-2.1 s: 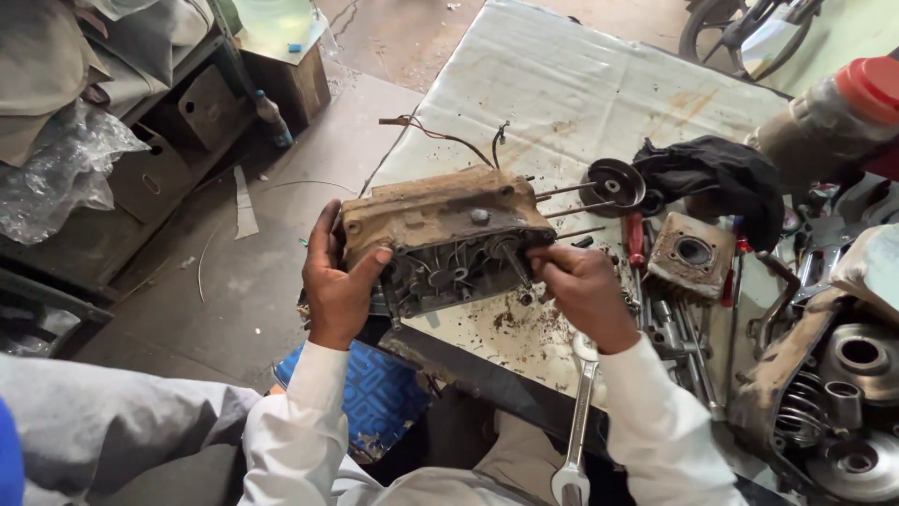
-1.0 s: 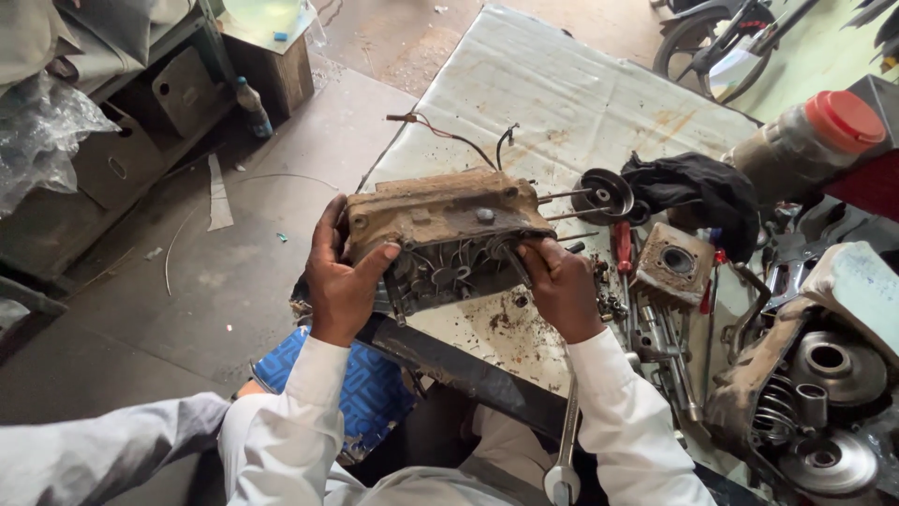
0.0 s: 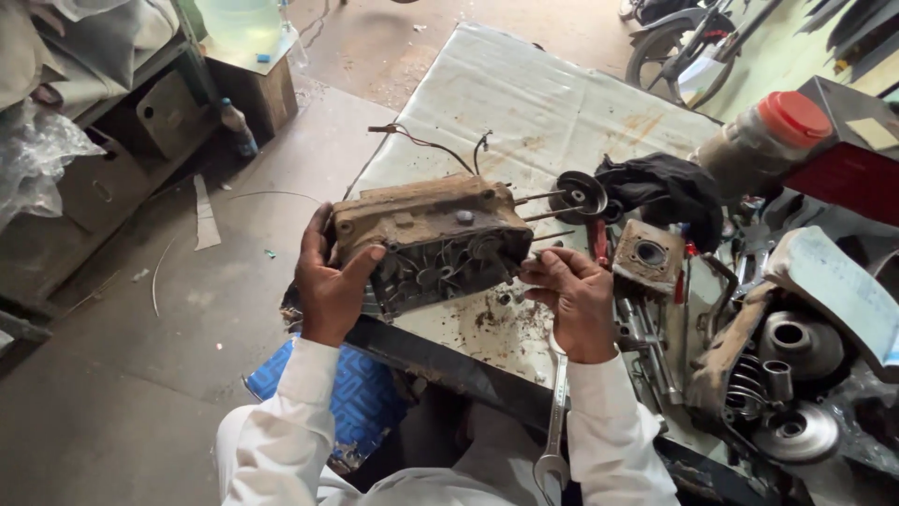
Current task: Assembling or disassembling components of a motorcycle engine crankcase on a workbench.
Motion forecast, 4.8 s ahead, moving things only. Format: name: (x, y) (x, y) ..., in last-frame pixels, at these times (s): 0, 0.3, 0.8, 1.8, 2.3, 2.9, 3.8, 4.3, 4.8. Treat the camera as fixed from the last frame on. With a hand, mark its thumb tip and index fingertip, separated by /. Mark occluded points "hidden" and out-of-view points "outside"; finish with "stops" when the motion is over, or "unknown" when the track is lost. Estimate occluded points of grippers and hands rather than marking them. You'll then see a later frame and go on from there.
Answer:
right hand: (548, 254)/(540, 251) (552, 264)/(542, 261) (542, 279)/(543, 266) (538, 280)/(544, 274) (547, 274)/(551, 268) (557, 278)/(564, 270) (579, 269)/(572, 266) (512, 245)/(506, 246) (511, 242)/(504, 245)

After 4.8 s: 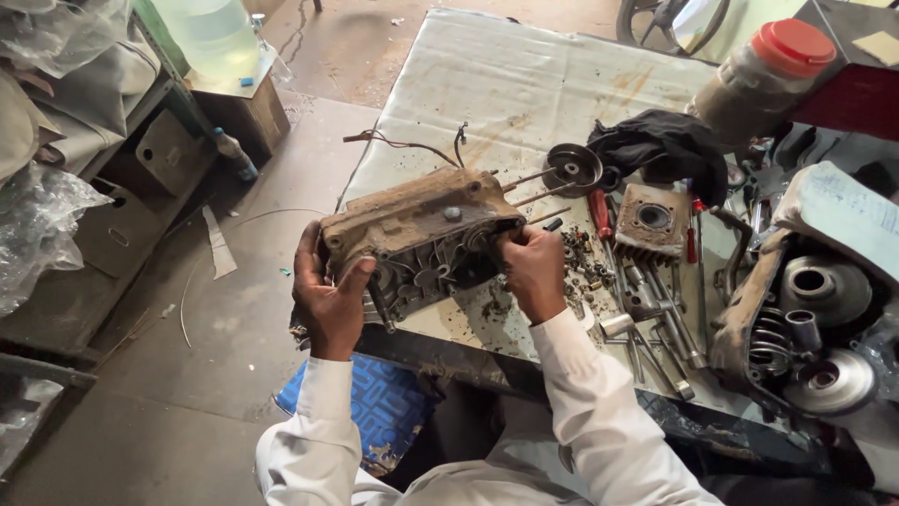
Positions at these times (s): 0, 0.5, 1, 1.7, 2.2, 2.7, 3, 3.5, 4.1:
right hand: (499, 232)/(493, 236) (512, 243)/(500, 250) (492, 236)/(497, 246) (503, 245)/(511, 254) (496, 241)/(502, 257) (502, 232)/(491, 249) (512, 235)/(495, 238) (520, 247)/(498, 231) (528, 279)/(521, 237)

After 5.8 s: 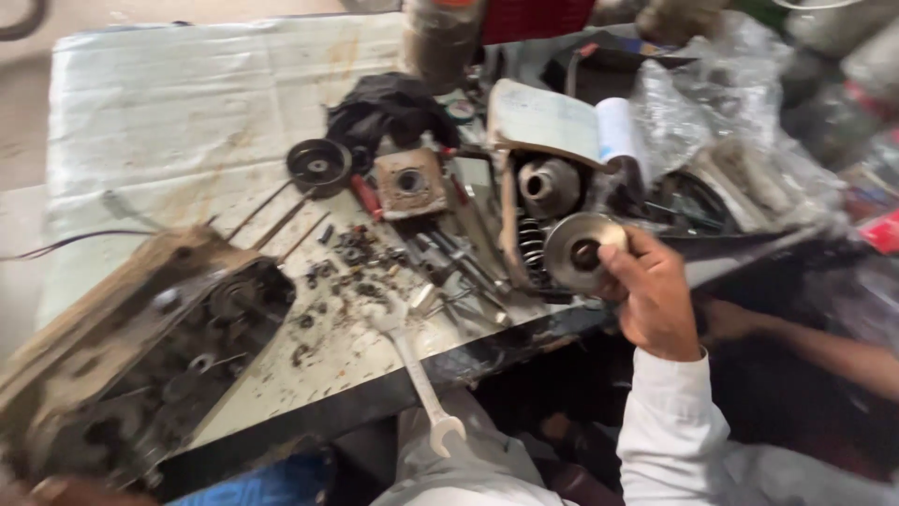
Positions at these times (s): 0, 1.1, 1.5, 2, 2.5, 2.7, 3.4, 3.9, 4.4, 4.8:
round finned metal pulley disc: (584, 253) (400, 334) (358, 355) (376, 332) (370, 340) (374, 335) (393, 321) (373, 324) (365, 320) (367, 342)
right hand: (602, 247)/(594, 229) (418, 318)/(411, 314) (389, 393)/(373, 379) (374, 298)/(370, 295) (350, 373)/(373, 301) (358, 365)/(374, 295) (428, 285)/(371, 299) (358, 370)/(375, 276) (349, 367)/(376, 268) (352, 386)/(377, 289)

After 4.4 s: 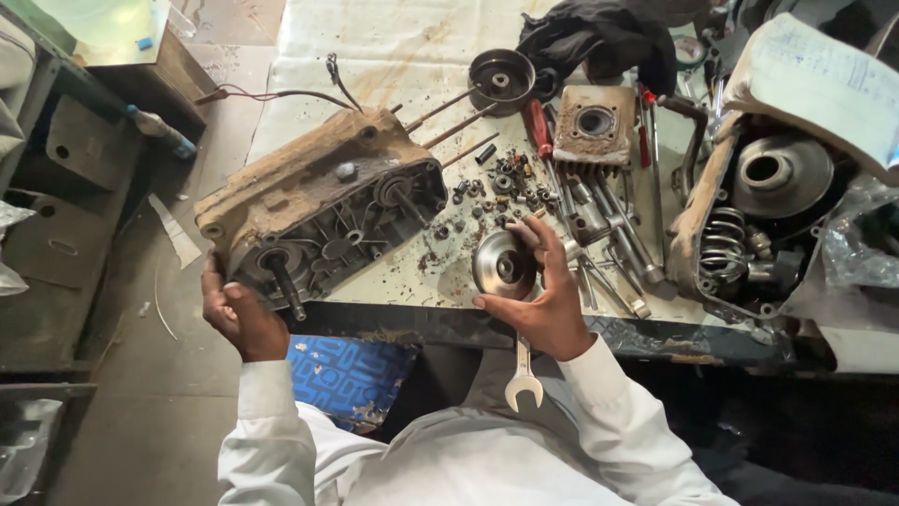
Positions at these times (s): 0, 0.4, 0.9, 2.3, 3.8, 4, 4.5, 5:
dusty engine crankcase: (322, 207) (336, 213) (330, 210) (333, 209) (341, 219) stops
round finned metal pulley disc: (506, 266) (500, 287) (492, 290) (466, 293) (449, 297) (459, 295) (473, 290) (476, 290)
small red-handled screwdriver: (645, 143) (645, 143) (645, 143) (645, 143) (643, 130) (644, 149) (532, 306) (533, 313)
left hand: (231, 288)/(221, 242) (254, 228)/(208, 198) (250, 200)/(239, 185) (308, 220)/(273, 177) (448, 330)/(419, 282) (476, 335)/(433, 262) (480, 329)/(454, 259) (480, 328)/(459, 257)
right hand: (479, 304)/(534, 218) (476, 322)/(526, 239) (468, 328)/(542, 241) (475, 314)/(494, 261) (642, 149)/(666, 141) (645, 158)/(658, 158) (538, 309)/(543, 300) (548, 319)/(541, 308)

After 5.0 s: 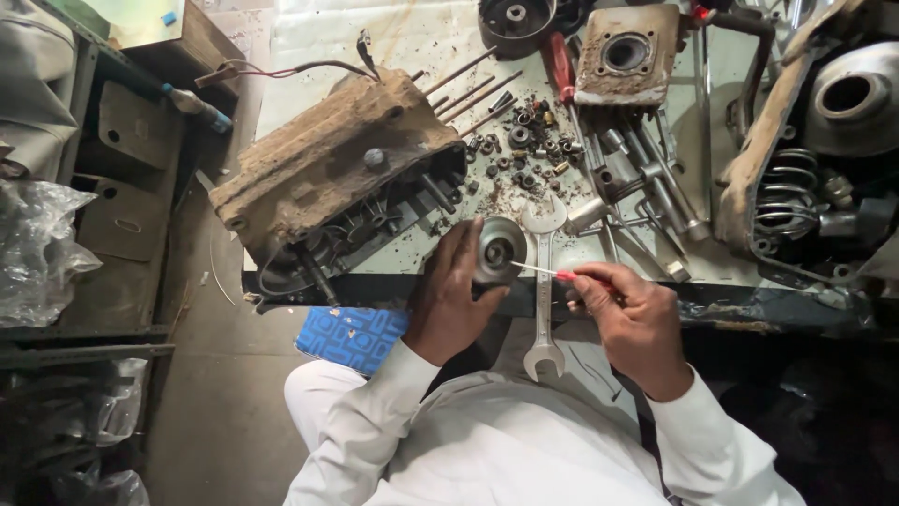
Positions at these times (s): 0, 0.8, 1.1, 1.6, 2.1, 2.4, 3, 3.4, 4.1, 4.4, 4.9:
dusty engine crankcase: (340, 183) (340, 183) (340, 183) (340, 183) (340, 183) (340, 183) (340, 183) (340, 183) (340, 183) (365, 176) (335, 170)
round finned metal pulley disc: (497, 252) (498, 250) (501, 247) (517, 225) (544, 181) (549, 201) (541, 210) (523, 236) (500, 250) (518, 221) (495, 179)
small red-handled screwdriver: (562, 275) (596, 245) (527, 191) stops
left hand: (504, 292)/(476, 216) (509, 291)/(474, 218) (506, 285)/(483, 215) (473, 260)/(466, 227) (447, 258)/(438, 230) (463, 268)/(459, 249) (537, 350)/(536, 365) (508, 322)/(508, 338) (466, 269)/(449, 239) (367, 220)/(302, 119) (317, 181)/(268, 108)
right hand: (579, 281)/(572, 269) (589, 266)/(601, 248) (555, 232)/(563, 191) (541, 251)/(534, 237) (564, 222)/(567, 210) (574, 217)/(580, 204) (567, 234)/(575, 225) (564, 232)/(555, 229) (474, 284)/(509, 203) (487, 263)/(521, 184) (463, 227)/(494, 142)

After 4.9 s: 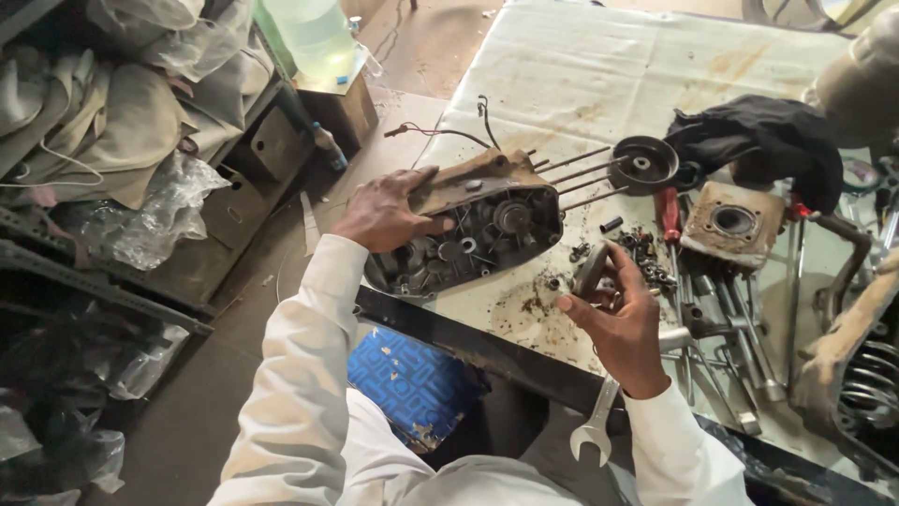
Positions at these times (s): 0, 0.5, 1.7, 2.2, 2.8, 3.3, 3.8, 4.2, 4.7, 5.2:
dusty engine crankcase: (458, 228) (449, 216) stops
round finned metal pulley disc: (596, 274) (535, 234) (511, 224) (509, 224) (509, 224) (508, 221) stops
left hand: (451, 231)/(432, 169) (440, 215)/(423, 164) stops
right hand: (560, 303)/(601, 246) (501, 263)/(566, 198) (475, 257)/(547, 191) (482, 262)/(542, 193) (481, 262)/(540, 192) (480, 257)/(543, 190) (486, 258)/(538, 187) (483, 251)/(541, 186) stops

